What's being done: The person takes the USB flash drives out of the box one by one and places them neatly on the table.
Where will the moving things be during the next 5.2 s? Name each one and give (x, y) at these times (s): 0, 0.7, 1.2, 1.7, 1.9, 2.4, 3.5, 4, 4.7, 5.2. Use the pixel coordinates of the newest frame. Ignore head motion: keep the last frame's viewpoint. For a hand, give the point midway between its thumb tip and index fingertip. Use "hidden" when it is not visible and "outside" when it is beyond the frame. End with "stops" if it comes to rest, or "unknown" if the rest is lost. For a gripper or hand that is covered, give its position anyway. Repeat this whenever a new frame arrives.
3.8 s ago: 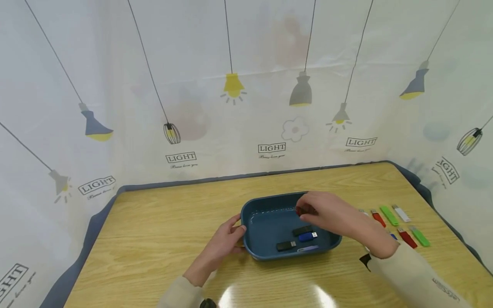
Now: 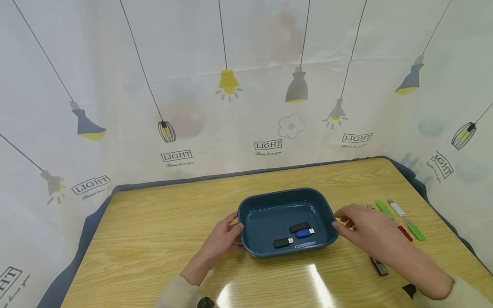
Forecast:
black USB drive with silver plug: (283, 242) (283, 242) (283, 242) (281, 240) (280, 239) hidden (277, 235) (276, 234) (291, 224) (316, 224)
right hand: (330, 220) (299, 228) (284, 232) (278, 236) (278, 236) (276, 225) (274, 231) (275, 230) (287, 224) (306, 223)

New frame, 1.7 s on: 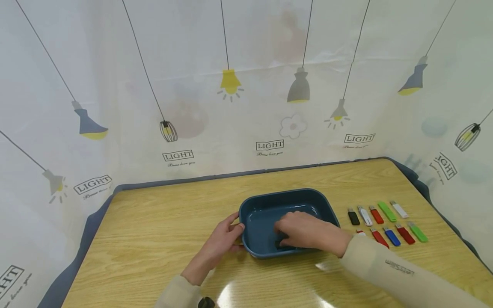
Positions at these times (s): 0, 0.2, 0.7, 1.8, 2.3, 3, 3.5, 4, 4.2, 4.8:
black USB drive with silver plug: (282, 240) (281, 239) hidden (278, 236) (278, 235) (293, 224) (318, 225) (342, 230) (352, 233) (380, 245)
right hand: (279, 237) (279, 237) (277, 225) (275, 232) (277, 230) (288, 225) (308, 224) (332, 231) (342, 233) (367, 244)

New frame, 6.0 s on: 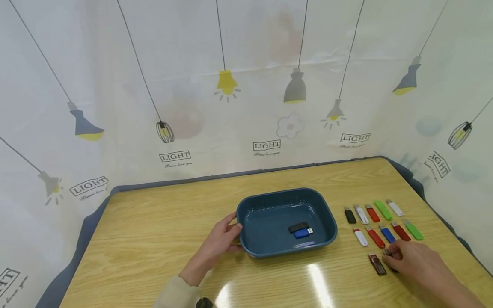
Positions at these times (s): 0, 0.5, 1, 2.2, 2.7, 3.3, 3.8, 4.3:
right hand: (379, 253) (380, 255) (370, 236) (294, 214) (289, 219) stops

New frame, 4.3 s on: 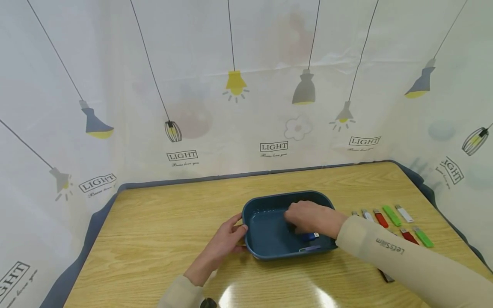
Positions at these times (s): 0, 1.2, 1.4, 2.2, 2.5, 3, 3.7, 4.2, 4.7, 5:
black capped USB drive: (300, 230) (301, 222) (306, 221) (344, 224) (360, 227) (389, 242) (413, 266) stops
right hand: (293, 225) (300, 222) (304, 222) (337, 225) (353, 229) (381, 240) (403, 260) unknown

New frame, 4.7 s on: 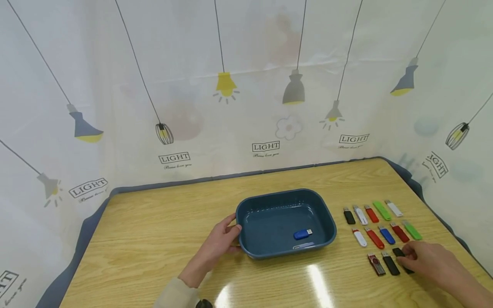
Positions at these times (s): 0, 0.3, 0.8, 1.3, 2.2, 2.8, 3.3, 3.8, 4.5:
blue USB drive: (302, 234) (302, 234) (302, 234) (302, 234) (302, 234) (299, 230) (296, 227) (295, 227) (303, 222)
right hand: (396, 257) (396, 257) (382, 238) (340, 221) (297, 227) (295, 232) (294, 225) (296, 227) (297, 221)

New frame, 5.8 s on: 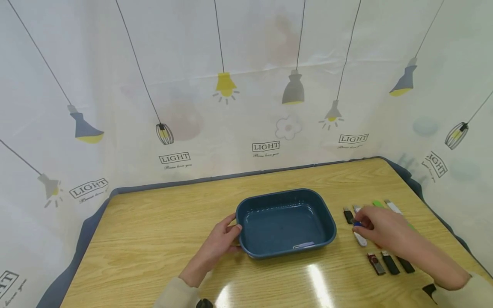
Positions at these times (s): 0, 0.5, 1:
blue USB drive: (359, 223) (390, 233) (410, 250)
right hand: (349, 224) (380, 233) (398, 245)

